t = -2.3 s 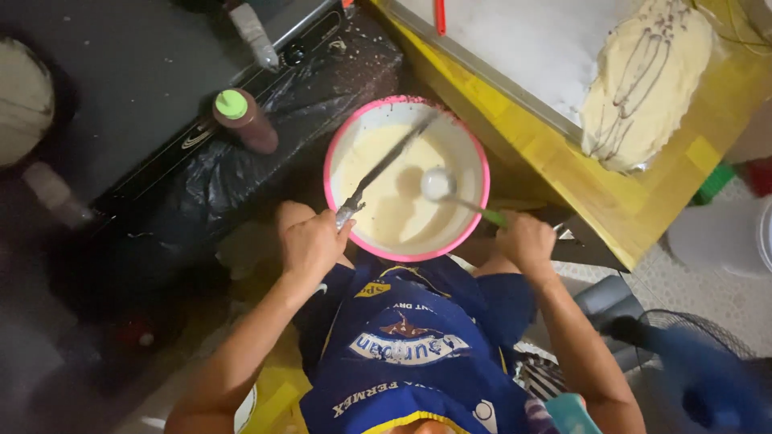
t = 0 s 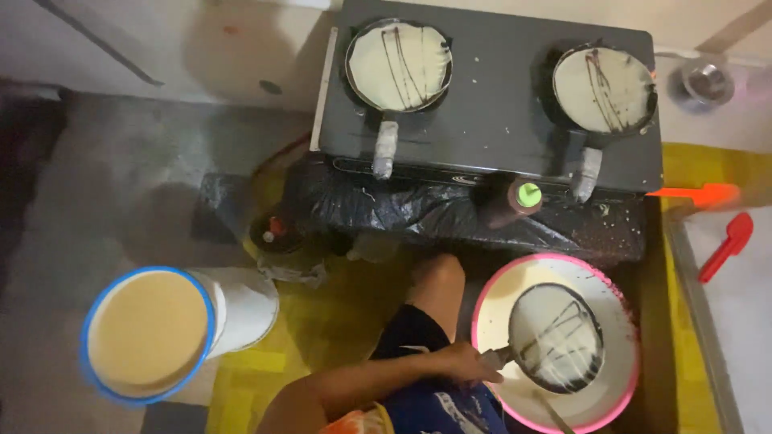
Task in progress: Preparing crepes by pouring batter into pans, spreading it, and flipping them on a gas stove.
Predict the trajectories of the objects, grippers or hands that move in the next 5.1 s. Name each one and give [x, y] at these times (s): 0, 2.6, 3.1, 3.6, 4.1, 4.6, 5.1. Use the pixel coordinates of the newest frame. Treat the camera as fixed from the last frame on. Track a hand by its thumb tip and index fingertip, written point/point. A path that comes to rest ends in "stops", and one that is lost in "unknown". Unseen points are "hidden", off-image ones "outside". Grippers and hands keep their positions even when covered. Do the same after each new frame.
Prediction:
black crepe pan with taped handle: [555, 338] hidden [382, 73] stops
black crepe pan with taped handle: [398, 66] outside [557, 192] [392, 183] [528, 302] [585, 371] [453, 191]
chocolate squeeze bottle with green cap: [511, 203] [511, 203] [507, 201] [503, 199] [604, 400] outside [605, 277]
left hand: [503, 379]/[475, 383] [496, 281]/[500, 263] [593, 387]/[574, 378] [391, 293]/[379, 301] [471, 364]/[448, 365] [522, 414]/[498, 410] [445, 307]/[435, 312]
right hand: outside/[702, 305] outside [592, 354]/[541, 345] [474, 206]/[515, 188] [565, 397]/[593, 360] outside [577, 274]/[602, 254]

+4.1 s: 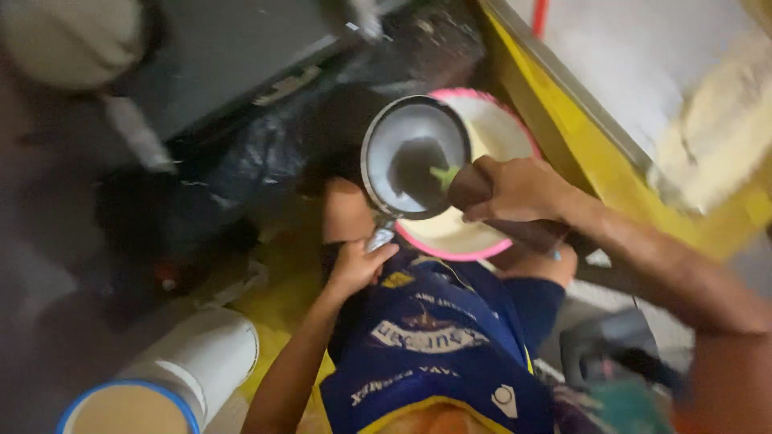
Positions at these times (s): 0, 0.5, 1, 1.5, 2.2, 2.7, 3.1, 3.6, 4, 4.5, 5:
black crepe pan with taped handle: [416, 157] [492, 180] [270, 101] [312, 129] [452, 156] [462, 151] [443, 132] [481, 117] [493, 163] [514, 149] [506, 147]
ladle with green handle: [509, 235] [509, 235] [509, 235] [523, 225] [546, 208] [508, 178] [523, 143] [516, 170] [528, 156] [561, 168] [577, 177]
chocolate squeeze bottle with green cap: [495, 199] [575, 208] [427, 94] [375, 93] [318, 91] stops
left hand: [394, 249]/[381, 263] [452, 255]/[435, 266] [325, 228]/[321, 238] [339, 254]/[335, 254] [401, 211]/[373, 212] [424, 203]/[408, 221] [411, 197]/[405, 221] [458, 200]/[450, 218] [455, 215]/[435, 229] [457, 225]/[441, 239] [454, 215]/[435, 230]
right hand: [466, 220]/[476, 171] [537, 228]/[575, 200] [407, 108]/[419, 71] [401, 157]/[412, 131] [591, 238]/[588, 239] [557, 237]/[569, 213] [573, 211]/[581, 181] [572, 245]/[580, 217] [564, 219]/[577, 201] [609, 244]/[626, 223] [619, 259]/[641, 242]

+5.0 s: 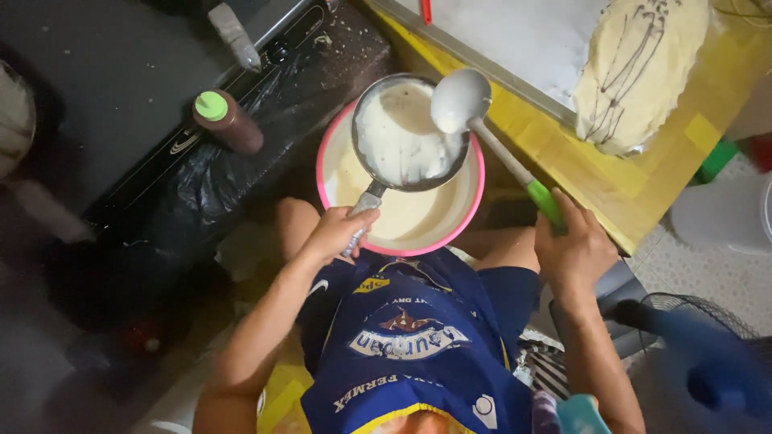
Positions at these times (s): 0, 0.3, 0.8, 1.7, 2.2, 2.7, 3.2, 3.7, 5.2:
black crepe pan with taped handle: [410, 133] [387, 141] [413, 146] [395, 147] [363, 150] [338, 33] outside outside outside
black crepe pan with taped handle: outside outside outside outside outside outside outside [700, 52] [161, 44]
ladle with green handle: [495, 145] [466, 186] [459, 115] [450, 220] [450, 217] [464, 218] stops
left hand: [378, 209]/[367, 227] [354, 213]/[330, 214] [371, 217]/[362, 234] [344, 207]/[320, 211] [355, 227]/[352, 242] [340, 155]/[344, 167] [226, 1]/[248, 28] [204, 0]/[234, 23] [311, 208]/[308, 209]
right hand: [545, 214]/[557, 192] [505, 219]/[507, 203] [516, 187]/[512, 165] [485, 236]/[484, 239] [460, 209]/[459, 196] outside/[197, 5] [493, 67]/[458, 51] [627, 172]/[627, 178] [301, 138]/[284, 165]

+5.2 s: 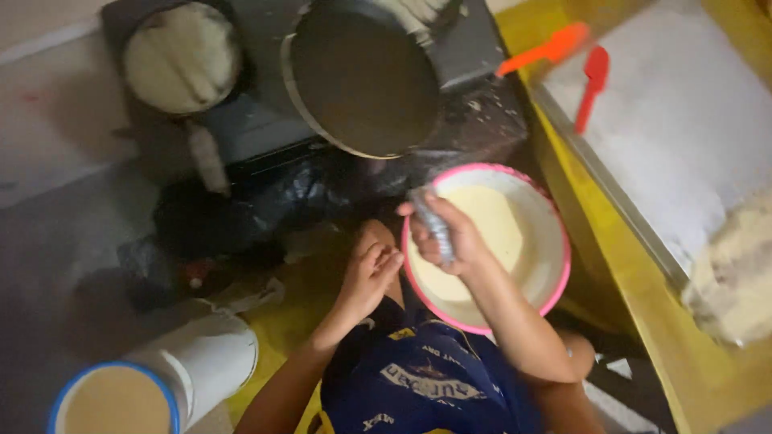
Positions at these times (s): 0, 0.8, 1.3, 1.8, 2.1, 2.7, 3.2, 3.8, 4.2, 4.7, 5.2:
black crepe pan with taped handle: [362, 78] [302, 69] [245, 40] [486, 64] [609, 331] outside outside outside outside outside [180, 31]
red silicone spatula: [591, 87] [591, 87] [591, 87] [612, 89] [630, 404] outside outside outside outside outside [578, 251]
left hand: [400, 251]/[394, 248] [287, 180]/[306, 186] [333, 170]/[346, 194] [459, 213]/[446, 211] [518, 351]/[506, 346] outside outside outside outside outside/[511, 427] [255, 186]/[254, 215]
right hand: [430, 197]/[402, 209] [328, 136]/[302, 159] [514, 98]/[502, 114] [597, 128]/[620, 110] [607, 428]/[613, 419] outside outside outside outside outside [572, 297]/[575, 278]

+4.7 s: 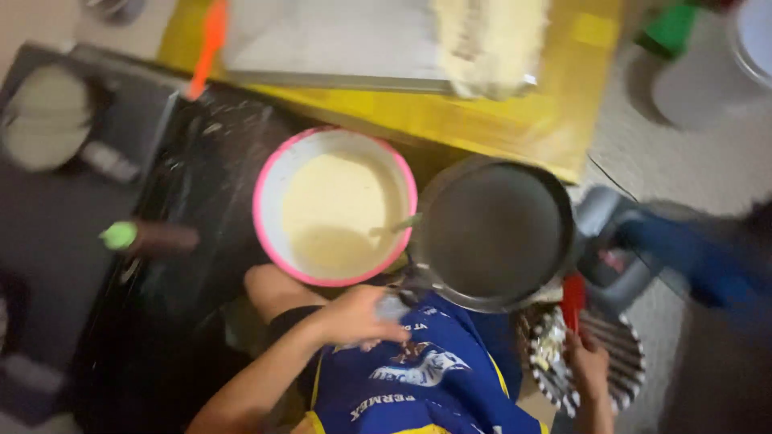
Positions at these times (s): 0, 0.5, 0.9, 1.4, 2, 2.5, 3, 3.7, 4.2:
black crepe pan with taped handle: [495, 233] outside outside [63, 233] [48, 230] [52, 247] stops
red silicone spatula: [573, 304] [342, 156] [220, 200] [209, 195] stops
left hand: [406, 338]/[393, 323] [24, 374]/[38, 393] [91, 332]/[97, 346] [124, 272]/[137, 280] [80, 295]/[127, 286] [274, 328]/[275, 332] [262, 322]/[263, 317] [290, 317]/[285, 302] [301, 302]/[293, 293]
right hand: [571, 332]/[572, 330] [370, 189]/[361, 175] [242, 198]/[227, 190] [203, 254]/[197, 254] [73, 357]/[59, 347] [62, 372]/[83, 345] [48, 369]/[67, 359] [86, 325]/[99, 342] [526, 121]/[541, 77]

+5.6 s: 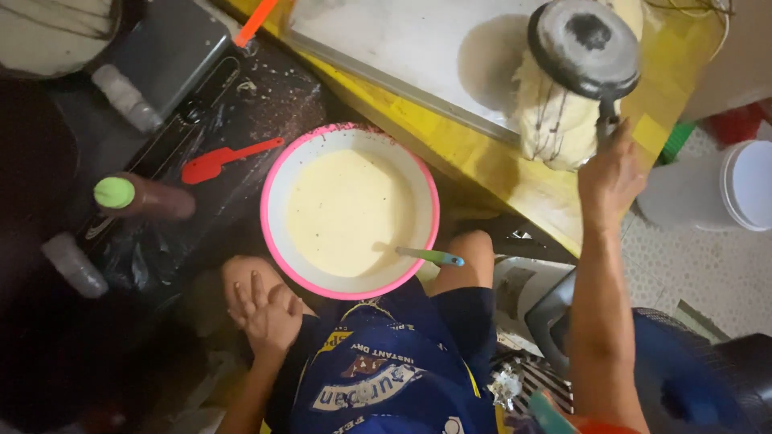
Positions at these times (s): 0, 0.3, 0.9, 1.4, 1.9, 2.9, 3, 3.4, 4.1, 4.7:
black crepe pan with taped handle: [585, 48] outside outside outside outside [312, 171] [450, 243] [609, 432] outside [612, 425]
red silicone spatula: [229, 158] [229, 158] [229, 158] [229, 158] [229, 158] [436, 196] [507, 274] outside [551, 423] [559, 418]
left hand: [295, 302]/[283, 289] [296, 300]/[282, 284] [46, 346]/[52, 365] [49, 304]/[75, 310] [157, 321]/[155, 295] [291, 300]/[280, 317] [371, 326]/[350, 343] [502, 411]/[482, 408] [514, 427]/[491, 406] [519, 415]/[498, 396]
right hand: [611, 153]/[621, 127] [522, 105]/[529, 104] [165, 254]/[160, 264] [157, 273]/[153, 279] [158, 273]/[159, 317] [445, 223]/[451, 206] [506, 301]/[513, 294] outside [537, 425]/[534, 422] [547, 425]/[543, 422]

